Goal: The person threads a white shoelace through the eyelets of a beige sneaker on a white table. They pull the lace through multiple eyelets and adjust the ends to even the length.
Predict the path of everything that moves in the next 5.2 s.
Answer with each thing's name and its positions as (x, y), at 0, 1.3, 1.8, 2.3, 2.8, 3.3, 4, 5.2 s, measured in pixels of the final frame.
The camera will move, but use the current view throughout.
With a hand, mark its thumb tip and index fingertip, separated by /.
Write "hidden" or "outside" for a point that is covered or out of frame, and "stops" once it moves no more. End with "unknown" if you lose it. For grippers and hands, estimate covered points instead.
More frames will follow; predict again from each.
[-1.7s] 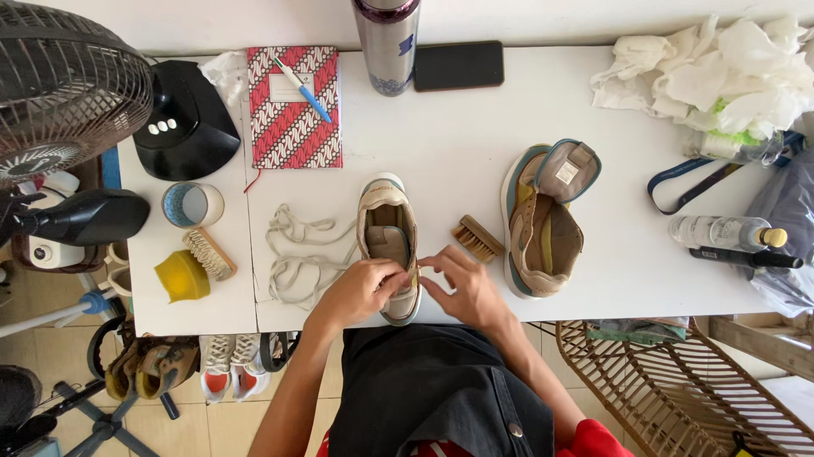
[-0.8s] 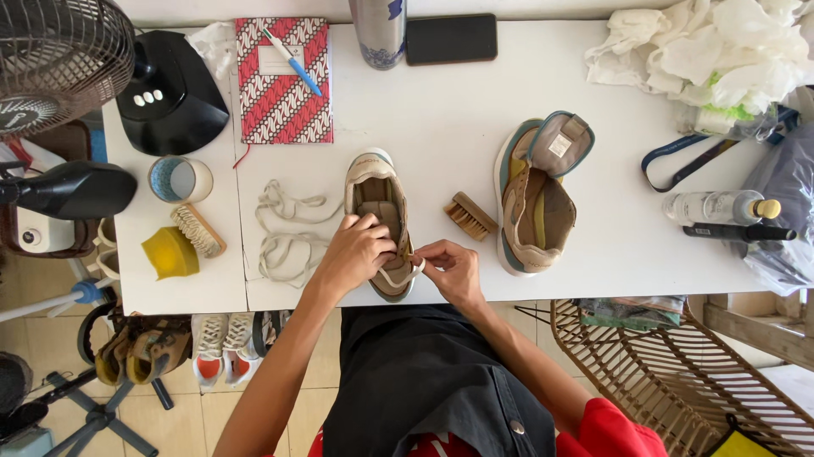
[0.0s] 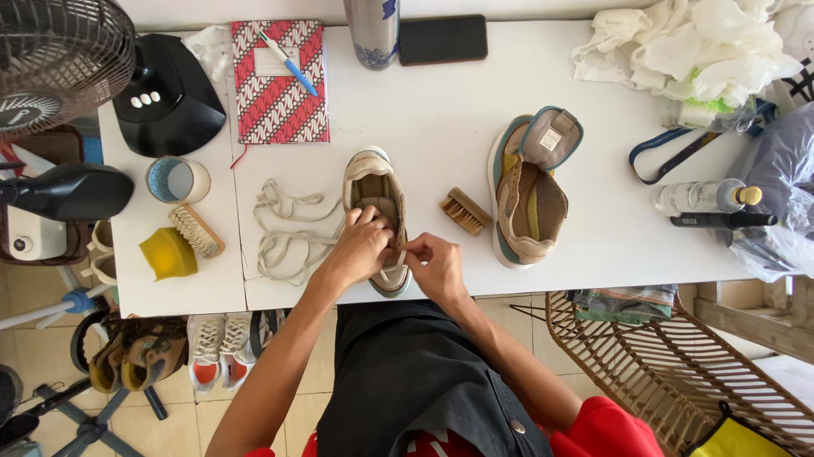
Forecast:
left hand: (391, 253)/(386, 250) (393, 256)/(381, 250) (403, 246)/(390, 248) (407, 247)/(396, 242) (410, 248)/(398, 244) (402, 251)/(393, 244) stops
right hand: (408, 254)/(403, 247) (404, 262)/(401, 261) (412, 244)/(414, 235) (416, 247)/(418, 241) (413, 245)/(410, 239) (416, 240)/(418, 233) (414, 242)/(412, 238) (409, 237)/(408, 237)

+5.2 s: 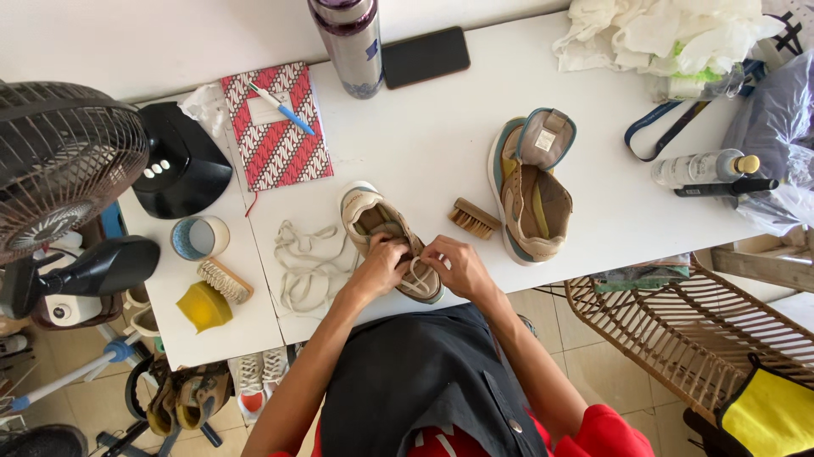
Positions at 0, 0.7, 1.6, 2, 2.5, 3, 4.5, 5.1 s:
beige sneaker: (389, 241) (390, 241) (408, 239) (411, 238) (417, 237) (412, 237) (412, 243) (417, 248)
left hand: (416, 264)/(411, 260) (413, 265)/(412, 265) (415, 262)/(414, 264) (395, 253)/(390, 255) (393, 249)/(403, 240) (428, 270)/(416, 262) (404, 264)/(412, 249) (404, 272)/(396, 274)
right hand: (424, 259)/(422, 259) (418, 270)/(416, 254) (430, 289)/(431, 265) (437, 287)/(431, 262) (450, 279)/(434, 254) (442, 283)/(445, 277) (434, 286)/(435, 264) (438, 283)/(441, 267)

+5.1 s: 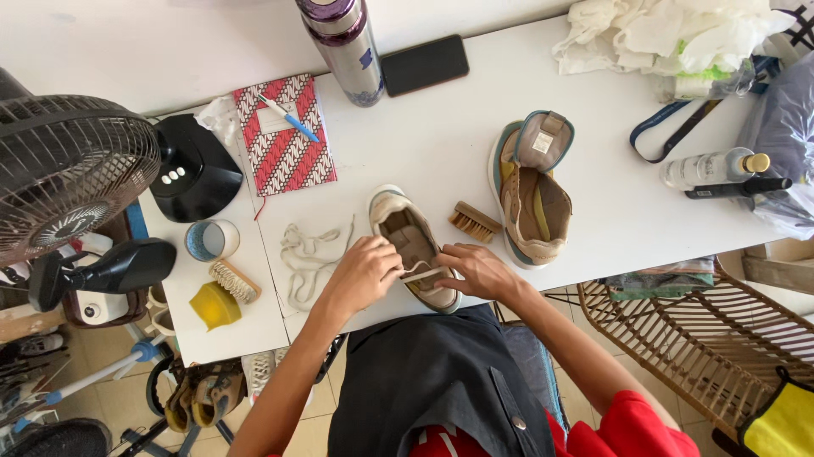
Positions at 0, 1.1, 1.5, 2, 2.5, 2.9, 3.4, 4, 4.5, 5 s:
beige sneaker: (413, 249) (414, 247) (414, 247) (414, 247) (414, 249) (412, 250) (401, 257) (395, 262) (388, 266) (382, 269)
white shoelace: (418, 272) (439, 286) (439, 284) (440, 283) (440, 282) (438, 282) (411, 263) (424, 286) (414, 282) (404, 296)
left hand: (400, 272)/(393, 273) (431, 271)/(422, 268) (433, 271)/(425, 269) (424, 267)/(422, 263) (427, 267)/(420, 266) (425, 263)/(422, 263) (389, 224)/(390, 222) (401, 300)/(393, 325) (382, 298)/(379, 321) (392, 306)/(382, 328)
right hand: (435, 284)/(438, 268) (454, 269)/(451, 269) (447, 268)/(448, 264) (441, 278)/(447, 268) (440, 274)/(445, 268) (440, 273)/(440, 269) (416, 316)/(429, 315) (457, 275)/(462, 277) (430, 272)/(439, 274) (386, 315)/(389, 298)

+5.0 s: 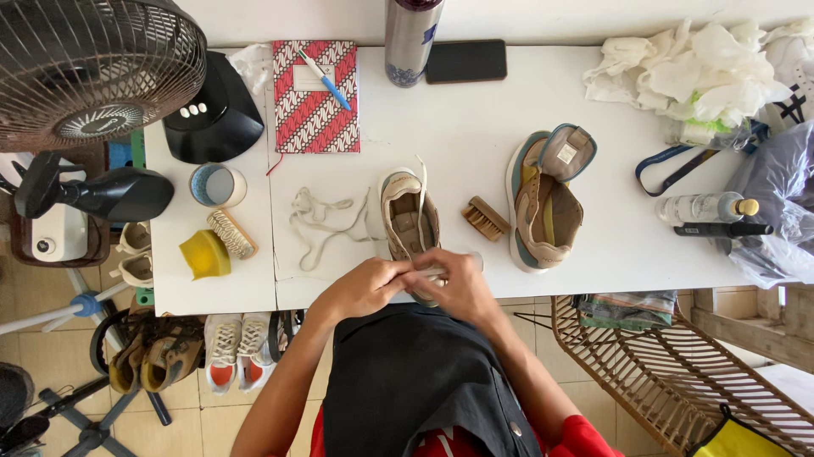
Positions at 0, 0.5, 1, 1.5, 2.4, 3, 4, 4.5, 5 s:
white shoelace: (426, 267) (447, 249) (438, 266) (438, 267) (442, 250) (439, 248) stops
left hand: (415, 272)/(402, 293) (421, 271)/(408, 289) (416, 282)/(413, 297) (400, 271)/(414, 258) (420, 269)/(416, 267) stops
right hand: (406, 281)/(410, 267) (423, 257)/(419, 241) (420, 280)/(422, 278) (417, 272)/(418, 271) (425, 271)/(429, 278) (425, 270)/(428, 277) stops

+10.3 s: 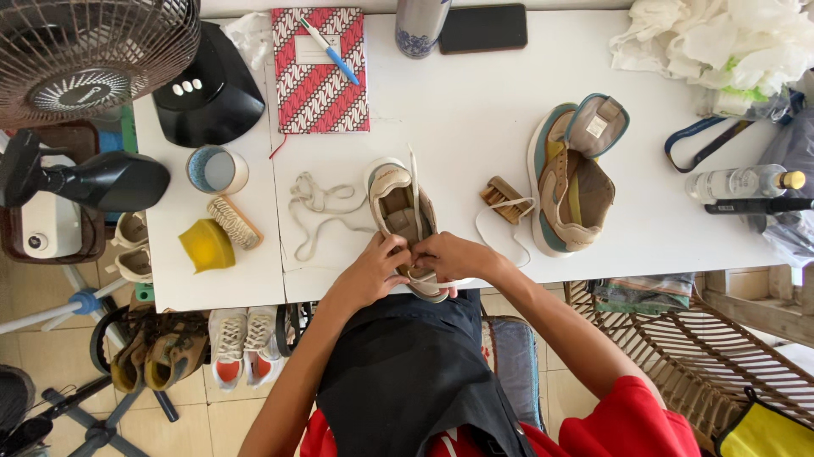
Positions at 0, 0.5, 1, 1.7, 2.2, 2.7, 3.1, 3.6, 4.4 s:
beige sneaker: (407, 230) (411, 232) (409, 230) (413, 230) (419, 237) (418, 243) (418, 244) (421, 238) (416, 231)
white shoelace: (430, 270) (425, 273) (422, 269) (424, 266) (429, 264) (431, 276) (452, 246) (438, 249) (447, 251)
left hand: (410, 279)/(411, 260) (406, 272)/(400, 264) (411, 270)/(396, 268) (408, 270)/(399, 266) (406, 283)/(406, 269) (407, 286)/(410, 278) (415, 288)/(404, 280) (422, 263)/(416, 261) (426, 257)/(422, 251)
right hand: (418, 259)/(420, 265) (415, 273)/(420, 274) (413, 268)/(415, 271) (423, 261)/(420, 254) (417, 274)/(421, 273) (443, 271)/(437, 273) (474, 216)/(478, 229) (435, 247)/(438, 241) (419, 295)/(428, 280)

